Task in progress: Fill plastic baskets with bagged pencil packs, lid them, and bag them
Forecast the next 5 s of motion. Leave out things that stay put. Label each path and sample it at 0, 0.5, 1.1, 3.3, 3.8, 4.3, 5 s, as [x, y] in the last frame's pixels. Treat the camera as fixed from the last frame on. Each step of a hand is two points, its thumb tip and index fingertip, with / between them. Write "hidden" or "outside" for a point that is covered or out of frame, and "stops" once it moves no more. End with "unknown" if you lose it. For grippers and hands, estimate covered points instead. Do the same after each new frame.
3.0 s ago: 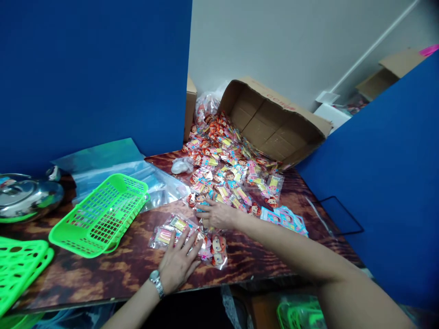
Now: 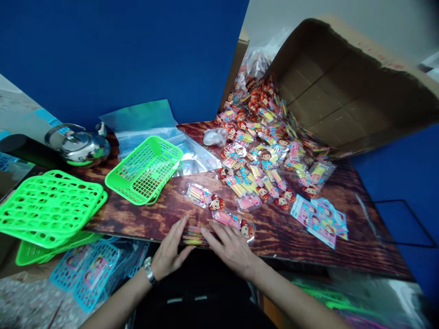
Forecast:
stack of bagged pencil packs: [196, 236] [195, 232] [204, 238] hidden hidden [210, 233] [206, 234]
left hand: [189, 243]/[185, 220] [189, 242]/[184, 217] [187, 243]/[194, 235] unknown
right hand: [216, 241]/[202, 230] [212, 243]/[199, 234] [231, 226]/[229, 211] [283, 185]/[286, 181] [274, 188]/[273, 183] [252, 179]/[258, 175] [247, 183]/[248, 168]

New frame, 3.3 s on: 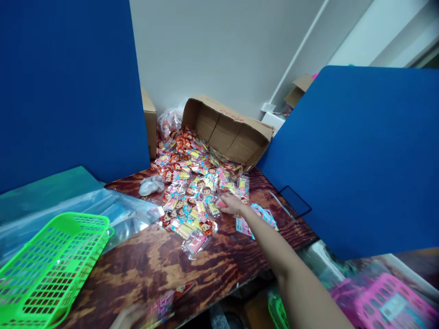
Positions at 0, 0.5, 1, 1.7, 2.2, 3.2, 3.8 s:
stack of bagged pencil packs: hidden hidden [159, 310] [156, 314] [146, 312] [148, 307] [157, 302]
right hand: [222, 208]/[223, 203] [214, 215]/[212, 211] [196, 214]/[202, 207] [189, 222]/[186, 207] [150, 304]/[130, 264] [147, 301]/[138, 281] [151, 302]/[149, 284]

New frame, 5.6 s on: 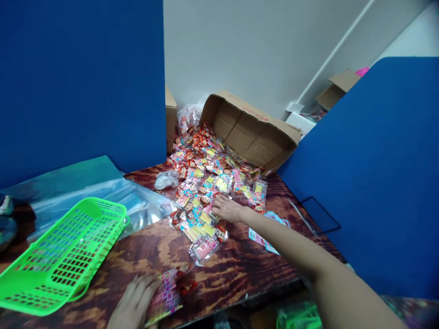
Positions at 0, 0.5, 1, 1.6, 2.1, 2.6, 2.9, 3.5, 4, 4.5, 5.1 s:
stack of bagged pencil packs: [169, 292] [169, 293] [169, 302] [169, 306] [168, 307] [167, 312] [166, 315] [160, 312] [157, 304] stops
pink bagged pencil pack: [206, 248] [206, 248] [206, 248] [160, 252] [156, 252] [152, 258] [150, 262] hidden hidden hidden hidden
bunch of yellow pencil packs: [199, 228] [199, 228] [183, 227] [170, 240] [167, 243] [159, 258] [169, 247] [146, 266] [148, 280] [149, 279] hidden
left hand: [148, 311]/[160, 284] [149, 313]/[159, 285] [146, 327]/[161, 292] outside/[163, 294] outside/[163, 295] outside/[162, 299] outside/[160, 302] outside/[153, 300] outside/[154, 300] outside/[154, 298] outside/[153, 302]
right hand: [218, 214]/[213, 213] [219, 219]/[217, 213] [196, 240]/[195, 231] [184, 240]/[182, 240] [177, 249]/[173, 246] [152, 276]/[153, 259] [163, 264]/[163, 248] [143, 279]/[136, 257] [158, 289]/[144, 263] [159, 288]/[145, 265] [152, 274]/[151, 267]

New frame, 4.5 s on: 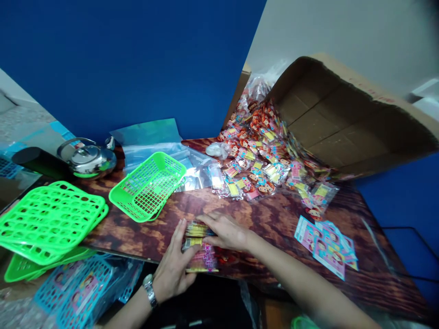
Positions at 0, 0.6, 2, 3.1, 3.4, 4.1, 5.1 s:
small bunch of bagged pencil packs: [236, 189] [236, 189] [234, 184] [217, 207] [220, 210] [236, 205] [221, 220]
left hand: [189, 267]/[201, 246] [188, 267]/[201, 248] [185, 262]/[204, 231] [185, 268]/[203, 234] [186, 267]/[204, 234] [186, 265]/[203, 234] [184, 269]/[206, 237]
right hand: [205, 241]/[196, 219] [203, 228]/[200, 223] [229, 190]/[228, 177] [216, 201]/[209, 200] [214, 202]/[210, 201] [241, 201]/[244, 197] [233, 232]/[225, 223]

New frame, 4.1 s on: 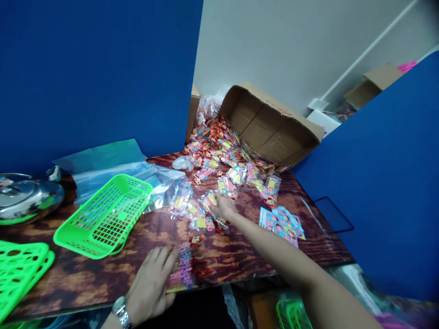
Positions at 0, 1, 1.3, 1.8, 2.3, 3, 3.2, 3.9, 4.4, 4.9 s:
green plastic basket: [104, 216] [104, 216] [104, 216] [104, 216] [104, 216] [104, 216] [104, 216] [104, 216] [104, 216] [126, 221]
stack of bagged pencil packs: [183, 266] [182, 272] [182, 271] [176, 273] [174, 267] [177, 264] [175, 262] [170, 267] [165, 265] [147, 248]
small bunch of bagged pencil packs: [208, 212] [194, 230] [193, 224] [174, 238] [174, 243] hidden hidden hidden hidden hidden
left hand: [163, 291]/[178, 251] [161, 297]/[181, 253] [161, 297]/[179, 251] [164, 298]/[179, 256] [164, 296]/[177, 258] [165, 291]/[178, 253] [168, 286]/[177, 248] [176, 277]/[161, 235] [143, 272]/[140, 242] [107, 269]/[121, 259]
right hand: [211, 208]/[214, 203] [207, 240]/[198, 232] [192, 233]/[192, 216] [177, 246]/[167, 221] [183, 256]/[177, 238] [180, 249]/[175, 234] [174, 244]/[172, 237] [181, 307]/[160, 245] [184, 279]/[154, 241] [170, 254]/[156, 193]

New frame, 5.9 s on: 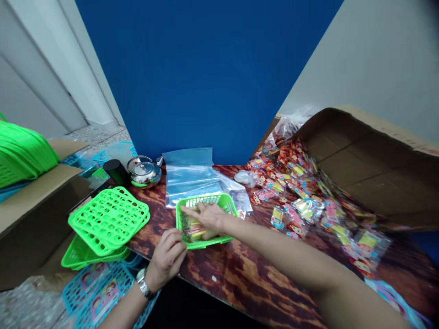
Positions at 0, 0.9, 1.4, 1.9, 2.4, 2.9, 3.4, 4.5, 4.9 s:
green plastic basket: [207, 220] [197, 224] [195, 222] stops
stack of bagged pencil packs: [202, 227] [208, 218] stops
yellow bagged pencil pack: [239, 217] [239, 217] [239, 217] [239, 217] [257, 264] [253, 268] [273, 258] hidden hidden
clear plastic bag: [235, 194] [235, 194] [228, 189] [232, 192] stops
left hand: [183, 247]/[189, 250] [176, 252]/[179, 250] unknown
right hand: [204, 239]/[180, 208] [215, 205]/[210, 191] [228, 195]/[228, 183] [239, 208]/[240, 196] [255, 253]/[245, 239] [251, 261]/[245, 255] [271, 250]/[263, 247] [282, 222]/[284, 214] [280, 229]/[277, 208]

